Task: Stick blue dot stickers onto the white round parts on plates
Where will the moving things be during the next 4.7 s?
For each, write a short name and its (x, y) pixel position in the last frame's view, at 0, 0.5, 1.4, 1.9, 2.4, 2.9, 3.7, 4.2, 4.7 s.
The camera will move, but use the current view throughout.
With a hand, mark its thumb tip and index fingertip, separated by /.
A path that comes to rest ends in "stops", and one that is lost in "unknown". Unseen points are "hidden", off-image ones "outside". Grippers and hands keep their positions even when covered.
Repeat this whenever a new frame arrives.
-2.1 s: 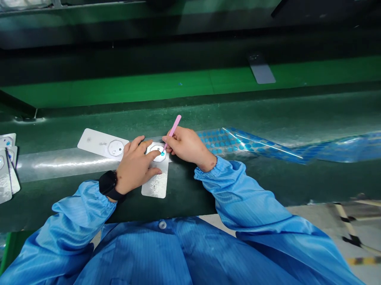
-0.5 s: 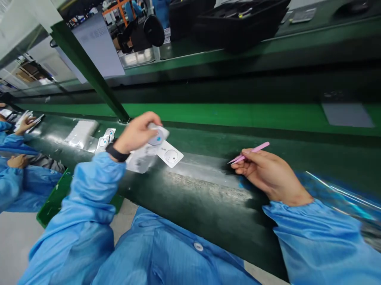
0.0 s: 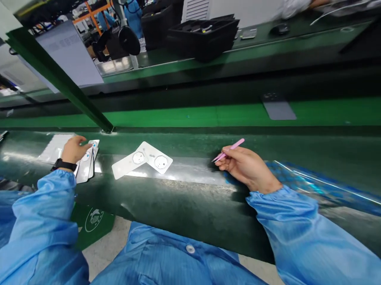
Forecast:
pink tweezers: (229, 150) (237, 154) (242, 153) (245, 154) (227, 159) (225, 159) (225, 159) (223, 158) (230, 155)
white plate with round part: (85, 163) (113, 163) stops
white plate with round part: (129, 163) (130, 161) (202, 193) stops
left hand: (97, 145)/(93, 143) (131, 151)/(126, 142) (198, 188)/(200, 169) (201, 188)/(205, 172) (201, 190)/(203, 173) (200, 189)/(202, 174) (199, 189)/(201, 174) (200, 189)/(204, 180) (197, 188)/(205, 180)
right hand: (217, 146)/(221, 154) (221, 157)/(227, 161) (225, 159)/(231, 163) (223, 158)/(233, 164) (212, 164)/(216, 169) (212, 163)/(215, 168) (211, 163)/(215, 168) (210, 163)/(214, 167) (214, 158)/(218, 164)

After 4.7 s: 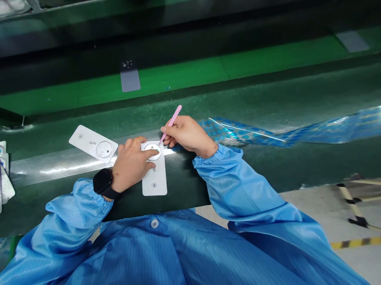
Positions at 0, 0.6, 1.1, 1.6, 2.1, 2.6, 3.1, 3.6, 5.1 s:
pink tweezers: (171, 123) (170, 122) (170, 122) (172, 121) (174, 119) (185, 113) (180, 124) (179, 126) (163, 126)
white plate with round part: (154, 169) (152, 167) (153, 167) (146, 161) (44, 72) hidden hidden hidden hidden
white plate with round part: hidden hidden hidden hidden hidden hidden (142, 149) (150, 165) (153, 167)
left hand: (151, 164)/(156, 154) (151, 162)/(155, 152) (151, 161)/(155, 154) (135, 144)/(140, 132) (53, 47)/(45, 39) (94, 77)/(86, 70) (131, 149)/(133, 143) (144, 165)/(142, 155) (150, 167)/(154, 148)
right hand: (159, 130)/(162, 136) (159, 127)/(163, 133) (158, 127)/(163, 132) (161, 123)/(168, 130) (161, 121)/(168, 128) (170, 116)/(177, 122) (167, 134)/(175, 136) (167, 136)/(173, 138) (154, 134)/(158, 138)

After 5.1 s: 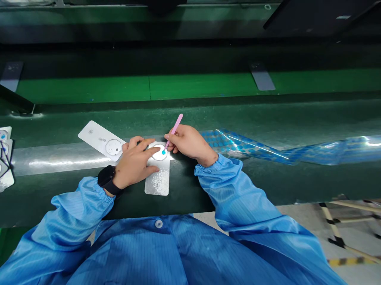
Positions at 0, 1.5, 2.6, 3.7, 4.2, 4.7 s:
pink tweezers: (174, 131) (180, 129) (186, 125) (184, 124) (187, 124) (190, 123)
white plate with round part: (102, 141) (102, 141) (102, 141) (102, 134) (55, 113) (116, 158)
white plate with round part: (158, 169) (154, 169) outside hidden hidden outside
blue dot sticker: (164, 152) hidden outside hidden hidden hidden
left hand: (155, 169)/(160, 151) (152, 167)/(160, 156) outside (96, 144)/(104, 127) (70, 118)/(25, 63) (121, 156)/(92, 117)
right hand: (163, 137)/(167, 141) (165, 131)/(171, 135) (177, 126)/(180, 129) (173, 125)/(177, 132) unknown

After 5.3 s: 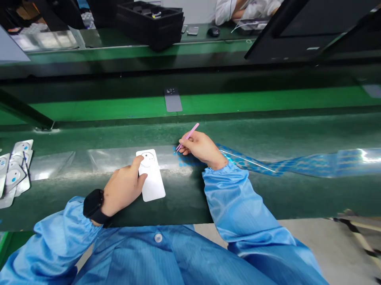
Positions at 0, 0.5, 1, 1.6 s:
pink tweezers: (188, 137) (184, 139) (166, 142) (166, 143)
blue dot sticker: hidden (171, 157) (156, 162) (156, 162)
left hand: (141, 175)/(141, 160) (151, 175)/(152, 160) (152, 179)/(152, 160) (150, 179)/(152, 161)
right hand: (176, 142)/(179, 144) (169, 141)/(175, 147) (156, 148)/(160, 154) (157, 149)/(159, 154)

